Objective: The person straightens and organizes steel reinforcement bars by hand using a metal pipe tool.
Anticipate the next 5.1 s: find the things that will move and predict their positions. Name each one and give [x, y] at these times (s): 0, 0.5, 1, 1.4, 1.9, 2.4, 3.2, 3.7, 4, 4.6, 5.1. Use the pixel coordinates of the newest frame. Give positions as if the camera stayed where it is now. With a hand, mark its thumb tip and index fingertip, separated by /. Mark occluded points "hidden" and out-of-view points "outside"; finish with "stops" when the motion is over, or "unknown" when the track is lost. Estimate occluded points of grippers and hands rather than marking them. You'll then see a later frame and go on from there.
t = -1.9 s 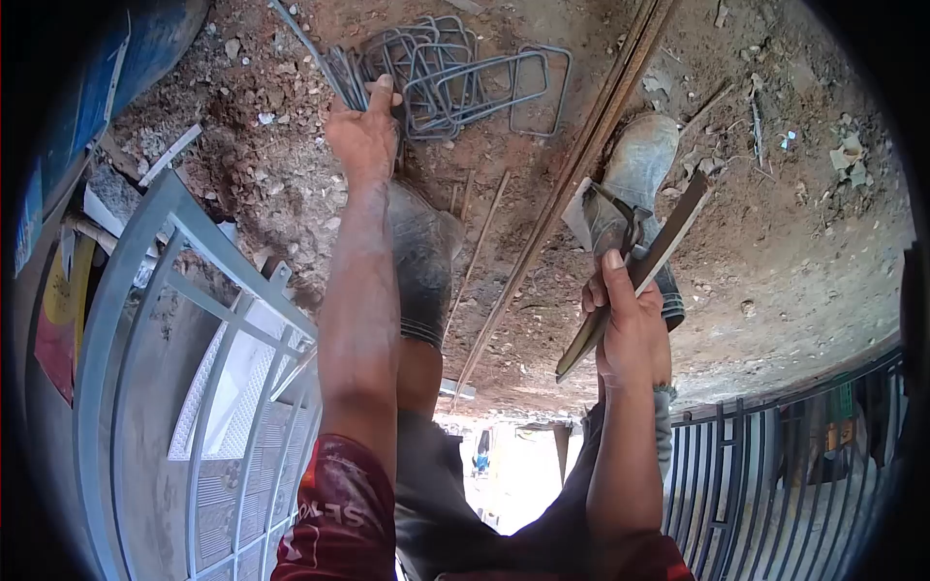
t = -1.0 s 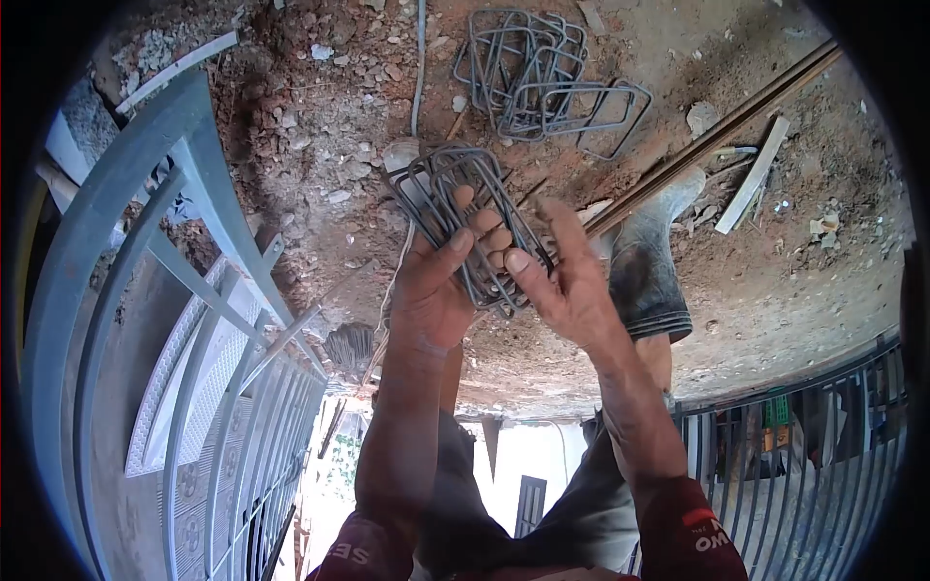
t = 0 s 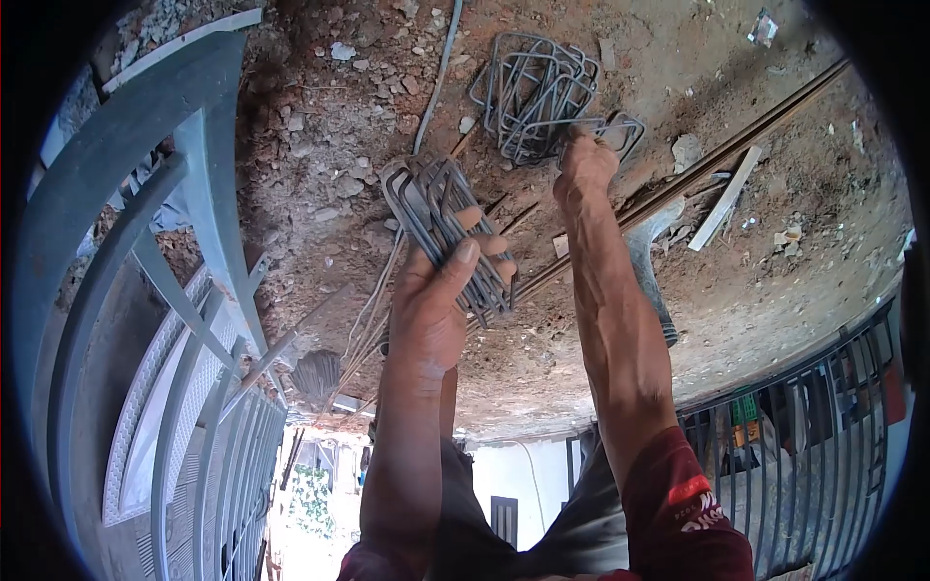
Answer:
bundle of steel stirrups: [448, 235] [427, 231] [424, 231] [422, 228] [417, 229] [412, 234] [463, 222] [484, 242] [464, 232] [446, 232] [448, 228]
loose bunch of steel stirrups: [538, 97] [538, 90] [536, 84] [533, 82] [535, 86] [544, 78] [545, 102] [545, 102] [541, 100] [523, 81] [527, 90]
left hand: [465, 246]/[475, 220] [429, 233]/[446, 220] [419, 229]/[443, 219] [417, 225]/[445, 222] [412, 224]/[440, 222] [409, 228]/[436, 226] [462, 266]/[454, 229] [479, 271]/[482, 251] [459, 258]/[459, 238] [441, 255]/[444, 236] [447, 250]/[448, 232]
right hand: [578, 121]/[571, 139] [517, 125]/[542, 144] [481, 122]/[497, 127] [509, 98]/[519, 117] [485, 97]/[514, 99] [498, 91]/[528, 97] [499, 300]/[497, 251] [604, 126]/[614, 138] [559, 106]/[575, 106] [519, 114]/[520, 104] [508, 123]/[516, 119]

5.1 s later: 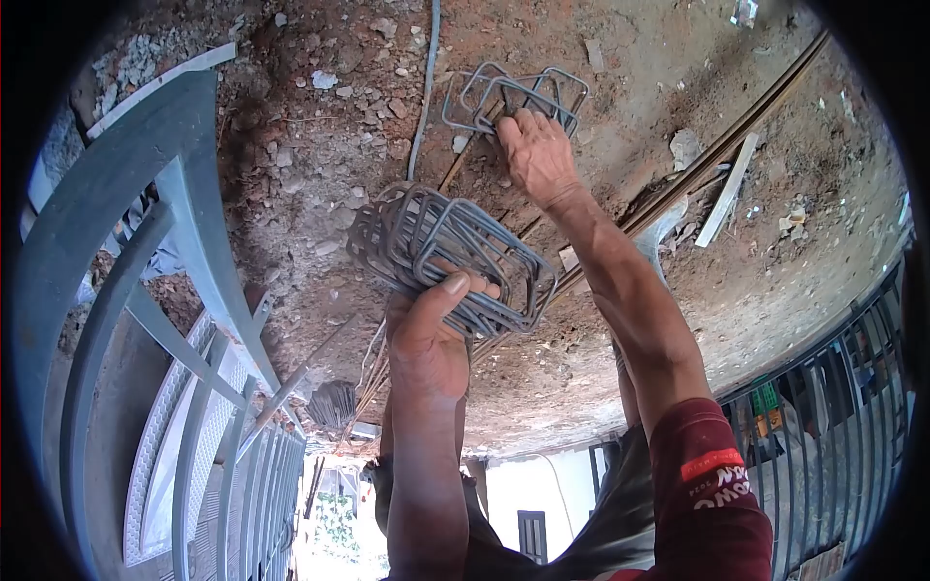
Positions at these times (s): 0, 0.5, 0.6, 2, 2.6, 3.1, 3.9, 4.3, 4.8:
loose bunch of steel stirrups: [517, 102] [544, 110] [543, 110] hidden hidden hidden hidden hidden hidden
right hand: [501, 139]/[509, 133] [517, 127]/[534, 132] [511, 127]/[530, 130] unknown

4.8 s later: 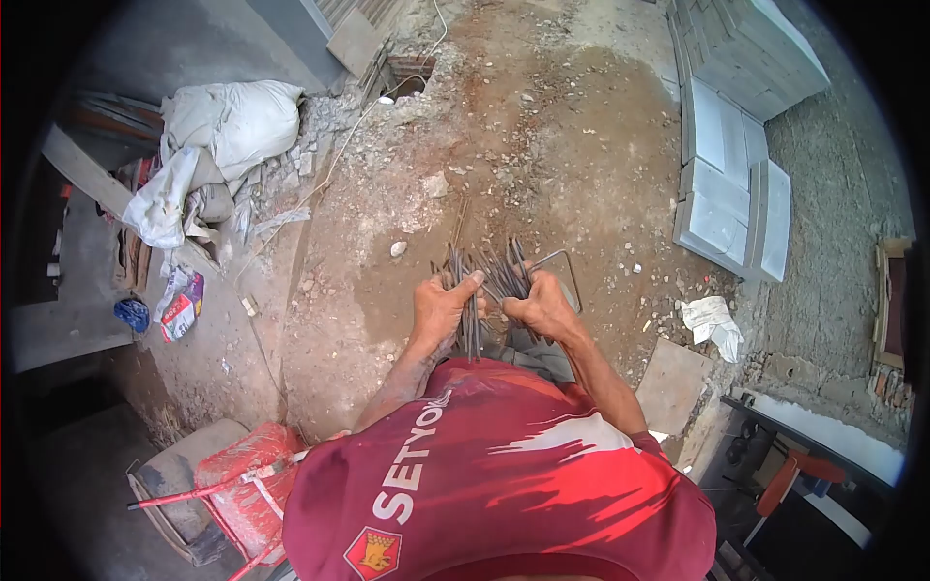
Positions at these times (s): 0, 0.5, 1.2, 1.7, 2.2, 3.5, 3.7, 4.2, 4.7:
bundle of steel stirrups: [491, 290] [556, 192] [574, 274] [567, 378] [558, 385] [550, 360] [550, 365] [569, 352] [560, 342]
left hand: [479, 275]/[474, 283] [515, 169]/[513, 177] [527, 287]/[537, 292] [500, 425]/[507, 408] [543, 395]/[535, 377] [556, 364]/[544, 357] [567, 363]/[549, 350] [591, 362]/[563, 340] [528, 340]/[525, 334]
right hand: [510, 303]/[509, 288] [579, 200]/[571, 194] [607, 265]/[579, 256] [590, 337]/[562, 337] [569, 372]/[552, 363] [542, 333]/[533, 325] [546, 356]/[529, 349] [580, 353]/[539, 331] [561, 331]/[535, 327]

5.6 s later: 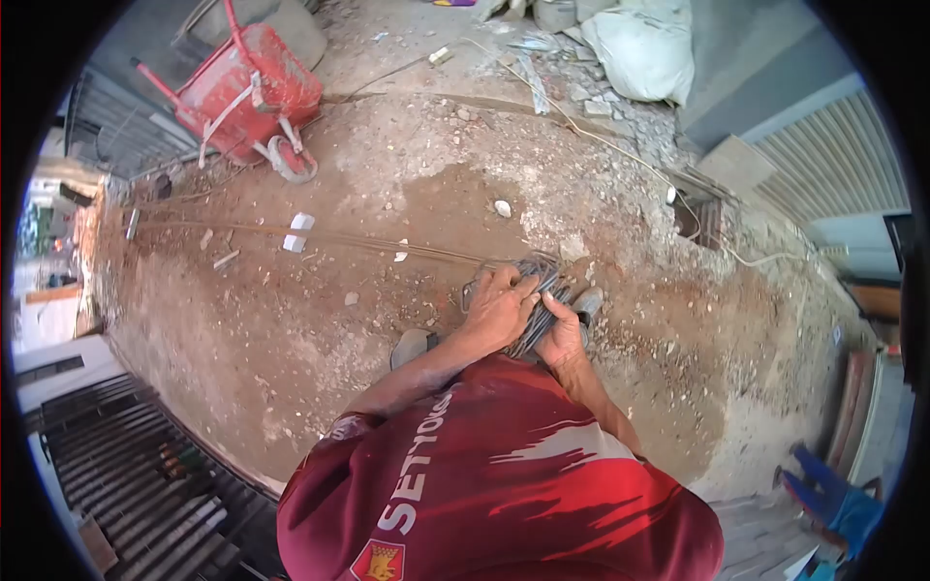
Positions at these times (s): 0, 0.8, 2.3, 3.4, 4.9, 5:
bundle of steel stirrups: [523, 298] [605, 261] [578, 275] [552, 274] stops
bundle of long rebar rods: [334, 237] [334, 237] [478, 266] [481, 264] [488, 265] [488, 266]
left hand: [534, 298]/[536, 277] [602, 276]/[601, 266] [518, 290]/[515, 283] stops
right hand: [547, 294]/[533, 282] [611, 277]/[600, 275] [570, 279]/[571, 284] [562, 283]/[566, 289] [558, 281]/[558, 284] [561, 280]/[559, 284]

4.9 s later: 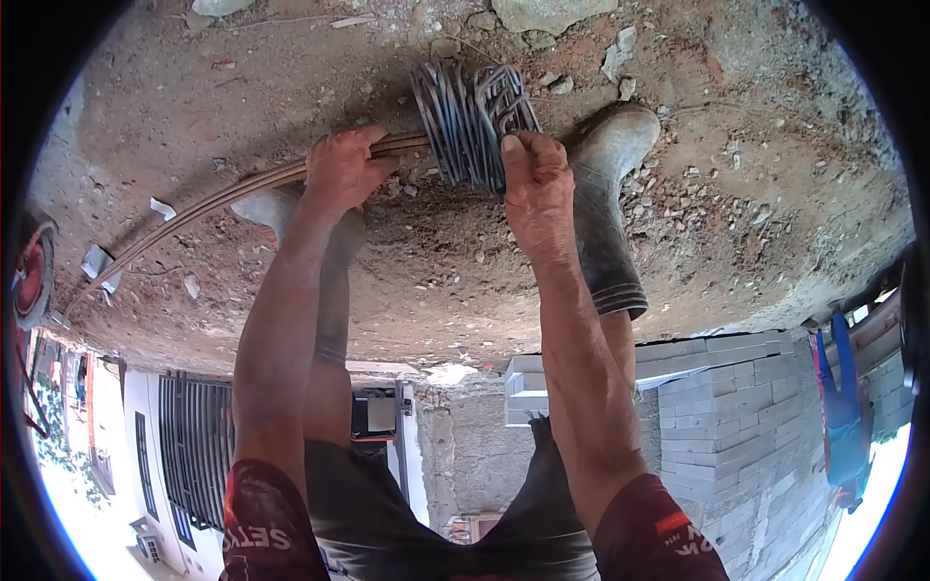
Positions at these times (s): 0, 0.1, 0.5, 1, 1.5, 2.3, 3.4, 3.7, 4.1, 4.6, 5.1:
bundle of steel stirrups: [474, 123] [469, 124] [476, 134] [461, 138] [448, 135] [431, 108] [222, 177] [229, 184] stops
bundle of long rebar rods: [276, 174] [277, 175] [271, 180] [267, 181] [253, 193] [286, 173] [305, 164] [329, 156] [339, 155] [338, 159] [344, 161]
left hand: [395, 165]/[383, 142] [393, 167]/[382, 144] [394, 170]/[380, 137] [389, 170]/[375, 139] [392, 158]/[384, 158] [491, 168]/[518, 96] [261, 198]/[241, 160] [344, 170]/[355, 144] [348, 170]/[358, 148] [365, 166]/[354, 151] [375, 167]/[362, 159]
right hand: [505, 141]/[509, 136] [514, 134]/[513, 135] [521, 149]/[522, 146] [491, 159]/[488, 149] [535, 141]/[518, 129] [518, 117]/[501, 108] [513, 118]/[510, 114] [510, 126]/[506, 118] [496, 131]/[518, 122] [456, 152]/[479, 135] [409, 168]/[422, 158]

